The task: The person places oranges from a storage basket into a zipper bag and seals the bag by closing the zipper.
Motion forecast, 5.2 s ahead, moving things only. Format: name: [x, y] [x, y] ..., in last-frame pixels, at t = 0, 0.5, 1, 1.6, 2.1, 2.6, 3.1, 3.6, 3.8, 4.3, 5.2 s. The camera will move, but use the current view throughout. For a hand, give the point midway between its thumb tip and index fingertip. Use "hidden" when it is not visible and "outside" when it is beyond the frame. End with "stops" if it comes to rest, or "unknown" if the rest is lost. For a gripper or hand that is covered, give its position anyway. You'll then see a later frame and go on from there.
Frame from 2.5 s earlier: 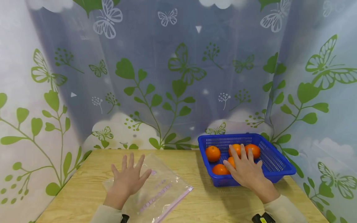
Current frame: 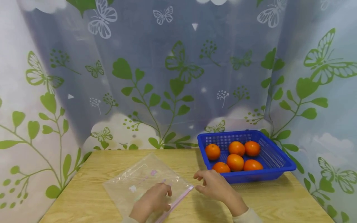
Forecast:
clear zipper bag with pink seal: [148, 188] [146, 187] [147, 185] [161, 185] [166, 187] [173, 176] [176, 179] [176, 172] [176, 166] [179, 169] [174, 172]
left hand: [171, 198] [166, 199] [165, 190] [174, 186] [165, 182] [158, 178] [169, 180] [150, 178] [150, 178] [152, 175] [159, 163]
right hand: [194, 181] [193, 182] [190, 184] [183, 186] [189, 182] [197, 170] [190, 177] [202, 174] [205, 171] [204, 167] [191, 168]

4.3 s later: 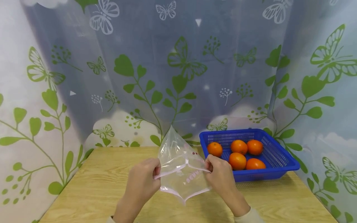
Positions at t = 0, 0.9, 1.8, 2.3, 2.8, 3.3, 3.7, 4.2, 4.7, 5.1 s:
clear zipper bag with pink seal: [181, 167] [176, 171] [181, 174] [186, 172] [187, 177] [170, 187] [164, 196] [173, 179] [178, 173] [178, 175]
left hand: [154, 173] [161, 161] [174, 171] [170, 174] [172, 176] [164, 173] [160, 169] [152, 165] [162, 166] [166, 165]
right hand: [207, 165] [193, 167] [196, 164] [201, 159] [204, 167] [193, 172] [183, 181] [196, 173] [201, 167] [200, 167]

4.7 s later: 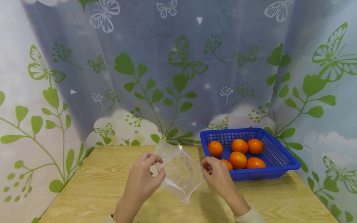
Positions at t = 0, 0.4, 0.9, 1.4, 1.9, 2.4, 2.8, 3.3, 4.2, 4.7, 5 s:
clear zipper bag with pink seal: [178, 172] [179, 174] [179, 177] [181, 181] stops
left hand: [163, 165] [167, 164] [172, 168] [179, 169] [181, 164] stops
right hand: [201, 166] [200, 166] [202, 165] [205, 166] [203, 166] [202, 166] [204, 160] [206, 160] [209, 157] [212, 147] [216, 144]

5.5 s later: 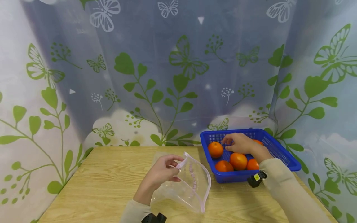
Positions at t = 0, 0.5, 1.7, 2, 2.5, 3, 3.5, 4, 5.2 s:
orange: [224, 167] [224, 167] [224, 167] [224, 167] [224, 168] [223, 167] [223, 167] [225, 164] [223, 156]
right hand: [221, 145] [221, 146] [217, 163] [218, 164] [218, 164] [218, 164] [218, 165] [219, 161] [218, 153]

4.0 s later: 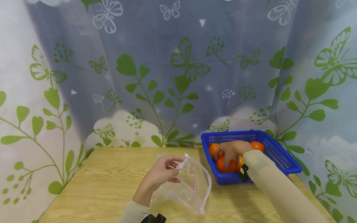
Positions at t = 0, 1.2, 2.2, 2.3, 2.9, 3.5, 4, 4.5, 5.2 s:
orange: [226, 165] [223, 157] [220, 162] [220, 163] [217, 167] [212, 171] [210, 172] [206, 172] [201, 173]
right hand: [220, 162] [218, 154] [216, 160] [215, 161] [213, 164] [209, 166] [207, 167] [203, 167] [197, 170]

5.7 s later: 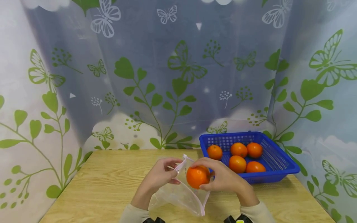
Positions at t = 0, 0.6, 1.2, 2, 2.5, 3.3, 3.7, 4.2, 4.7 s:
clear zipper bag with pink seal: [181, 188] [180, 189] [181, 190] [179, 190] [176, 186] [175, 182] stops
orange: [198, 177] [195, 181] [192, 185] [188, 187] [171, 188] [165, 192] stops
left hand: [181, 165] [181, 164] [182, 165] [181, 163] [178, 160] [171, 157] [172, 158] [172, 157] [172, 154]
right hand: [194, 174] [191, 178] [189, 181] [188, 180] [190, 177] [198, 163] [203, 160] [211, 153] [216, 149]

